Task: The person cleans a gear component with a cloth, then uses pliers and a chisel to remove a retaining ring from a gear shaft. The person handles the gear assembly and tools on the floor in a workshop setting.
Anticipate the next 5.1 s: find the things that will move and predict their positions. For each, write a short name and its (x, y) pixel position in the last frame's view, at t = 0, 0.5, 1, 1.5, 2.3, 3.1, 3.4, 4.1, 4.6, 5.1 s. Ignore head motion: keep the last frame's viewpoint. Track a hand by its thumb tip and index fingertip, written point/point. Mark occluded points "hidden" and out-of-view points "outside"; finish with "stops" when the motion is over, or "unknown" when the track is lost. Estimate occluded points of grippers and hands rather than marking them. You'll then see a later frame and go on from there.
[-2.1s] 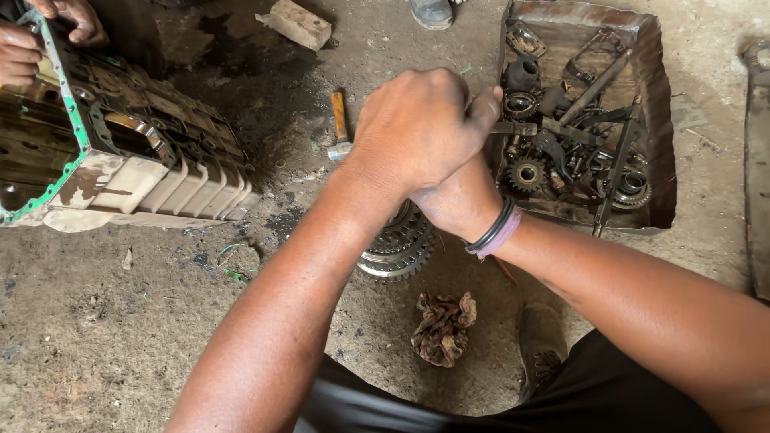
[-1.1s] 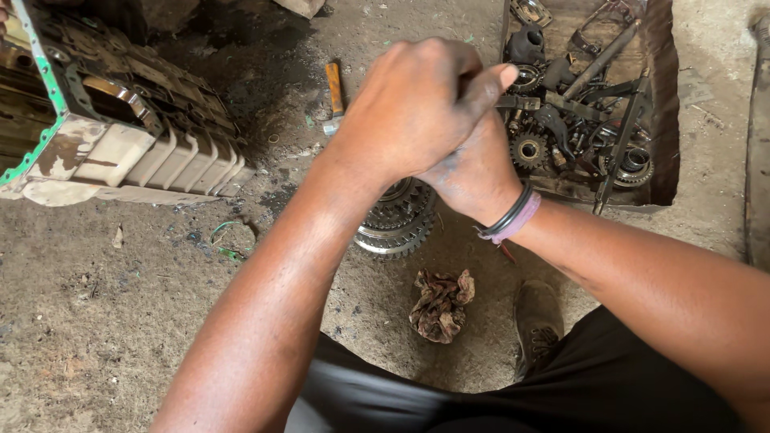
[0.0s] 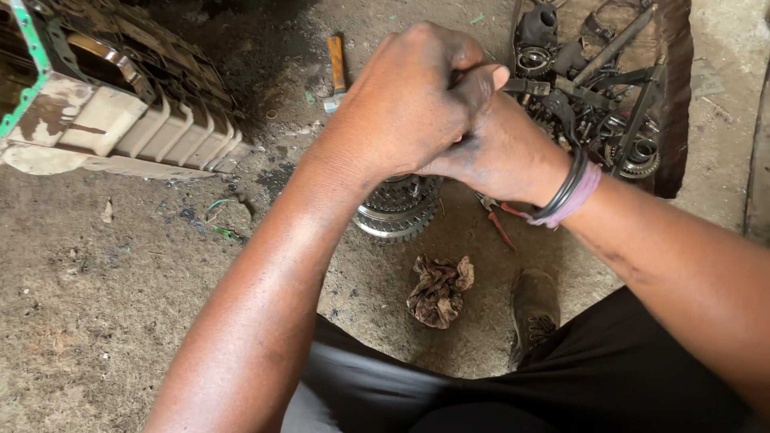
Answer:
dark steel chisel rod: hidden hidden hidden (444, 78) (440, 122) hidden hidden hidden hidden (429, 131)
left hand: (501, 73)/(470, 88) (490, 72)/(489, 69) (479, 65)/(482, 65) (502, 68)/(494, 54) (449, 32)/(446, 98) (454, 33)/(431, 89) (459, 34)/(431, 94) (465, 34)/(432, 93) (462, 1)/(415, 73) (450, 19)/(411, 73)
right hand: (403, 170)/(411, 127) (426, 134)/(429, 130) (424, 118)/(416, 120) (420, 107)/(420, 101) (477, 74)/(463, 56) (464, 73)/(458, 54) (463, 72)/(460, 49) (468, 59)/(468, 37) (466, 60)/(467, 41) (456, 78)/(458, 56)

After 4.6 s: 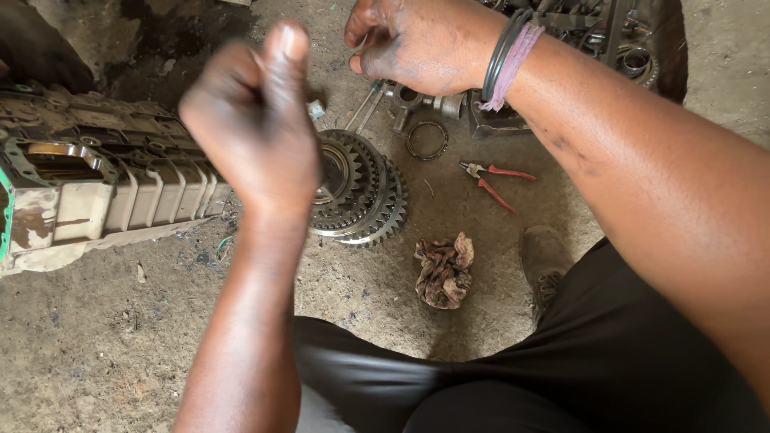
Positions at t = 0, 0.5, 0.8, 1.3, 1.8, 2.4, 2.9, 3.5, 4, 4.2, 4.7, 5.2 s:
dark steel chisel rod: hidden (313, 156) (311, 153) (307, 147) (327, 108) (321, 119) (321, 135) hidden hidden hidden (323, 108) (316, 89)
left hand: (285, 33)/(284, 106) (282, 53)/(279, 108) (305, 71)/(290, 121) (287, 74)/(288, 94) (294, 33)/(303, 51) (295, 23)/(297, 37) (294, 40)/(295, 48) (315, 42)/(311, 34) (306, 62)/(310, 72) (304, 57)/(317, 72) (295, 89)/(310, 55) (306, 87)/(314, 55)
right hand: (355, 67)/(357, 46) (353, 86)/(354, 62) (358, 76)/(357, 51) (345, 115)/(343, 88) (327, 119)/(333, 124) (326, 109)/(326, 115) (323, 113)/(321, 117) (321, 113)/(327, 115) (332, 133)/(328, 122) (336, 130)/(336, 121) (330, 131)/(317, 114) (334, 137)/(328, 121)

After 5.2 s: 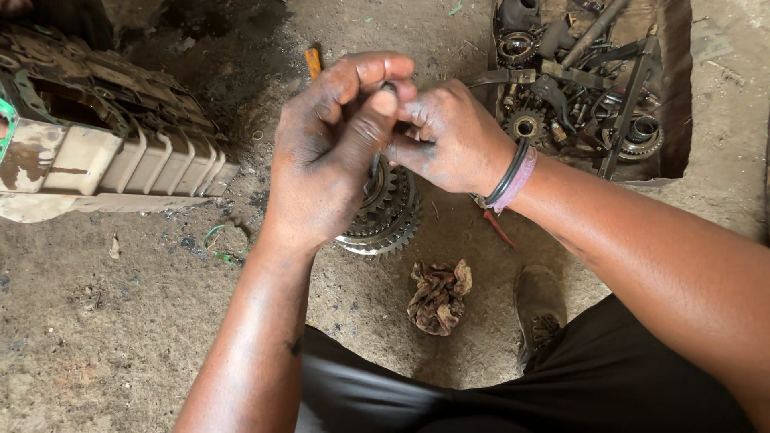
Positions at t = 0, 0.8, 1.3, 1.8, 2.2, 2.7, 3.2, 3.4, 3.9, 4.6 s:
left hand: (389, 98)/(404, 66) (378, 76)/(373, 109) (373, 72)/(360, 125) (373, 78)/(365, 125) (375, 79)/(366, 125) (367, 78)/(359, 128) (416, 93)/(402, 103) (406, 92)/(396, 104) (388, 72)/(386, 94) (386, 49)/(364, 108)
right hand: (384, 148)/(382, 131) (376, 165)/(385, 159) (389, 155)/(390, 148) (395, 106)/(377, 106) (390, 96)/(373, 100) (384, 85)/(370, 86) (90, 72)/(77, 50) (119, 93)/(96, 71) (480, 71)/(438, 39) (427, 213)/(403, 203)

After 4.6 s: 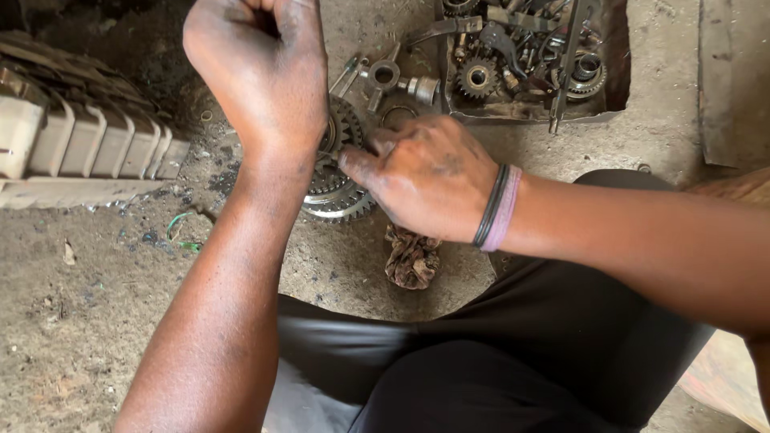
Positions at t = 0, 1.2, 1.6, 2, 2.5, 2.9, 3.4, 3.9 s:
dark steel chisel rod: hidden (310, 103) (297, 79) (301, 75) (311, 64) hidden hidden hidden
yellow-handled knife: hidden (378, 146) (397, 121) (400, 107) (335, 61) (331, 82) (336, 72) (335, 71)
left hand: outside/(282, 43) outside/(288, 32) (246, 59)/(291, 24) (237, 40)/(278, 33) (295, 79)/(317, 36) (288, 46)/(308, 57) (294, 38)/(305, 64) (296, 41)/(320, 44)
right hand: (370, 157)/(344, 150) (408, 154)/(396, 140) (425, 134)/(415, 114) (425, 117)/(418, 94) (352, 61)/(333, 47) (321, 43)/(320, 50) (322, 45)/(327, 47) (333, 45)/(322, 46)

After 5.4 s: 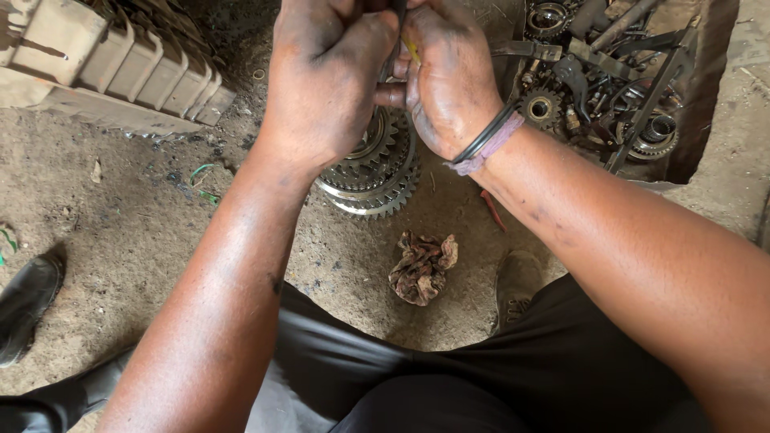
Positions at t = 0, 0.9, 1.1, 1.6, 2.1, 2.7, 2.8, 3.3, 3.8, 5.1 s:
dark steel chisel rod: (393, 42) (375, 53) (383, 59) (383, 63) (389, 69) (391, 76) (394, 75) (389, 72) hidden hidden
yellow-handled knife: (411, 48) (455, 100) (433, 124) (429, 133) (432, 126) (433, 124) (434, 124) (424, 119) (424, 118) (413, 132)
left hand: (387, 19)/(400, 23) outside/(382, 19) outside/(385, 37) outside/(377, 39) outside/(373, 49) outside/(374, 53) outside/(373, 54) outside/(371, 48) outside/(379, 48) outside/(368, 50)
right hand: (410, 12)/(389, 17) (484, 97)/(488, 105) (450, 123)/(457, 120) (440, 134)/(451, 143) (450, 130)/(457, 133) (446, 125)/(457, 129) (444, 128)/(457, 128) (462, 116)/(455, 117) (462, 113)/(462, 121) (452, 120)/(456, 112)

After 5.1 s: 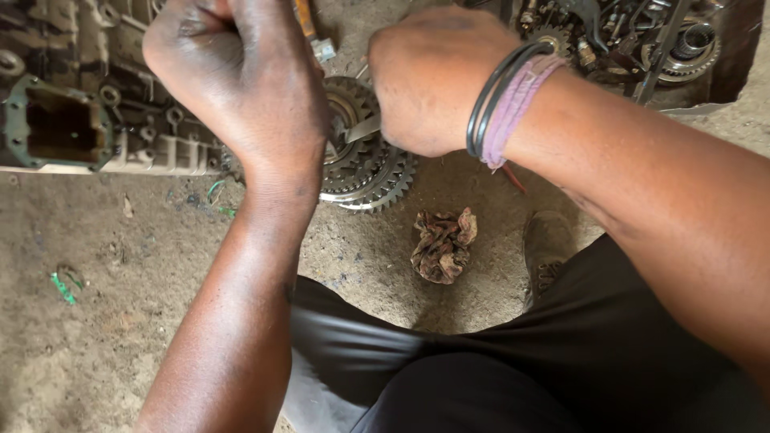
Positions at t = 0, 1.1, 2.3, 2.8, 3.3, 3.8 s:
dark steel chisel rod: hidden (303, 66) (433, 65) (392, 75) (383, 25) (382, 42)
yellow-handled knife: (373, 124) (384, 120) (429, 134) (452, 81) outside outside
left hand: outside/(291, 53) (273, 58)/(324, 26) (378, 98)/(411, 58) (368, 92)/(383, 38) (395, 67)/(384, 3) (384, 77)/(395, 15)
right hand: (411, 103)/(415, 94) (399, 109)/(406, 124) (438, 132)/(439, 124) (458, 78)/(468, 82) (431, 8)/(421, 9) (419, 20)/(411, 27)

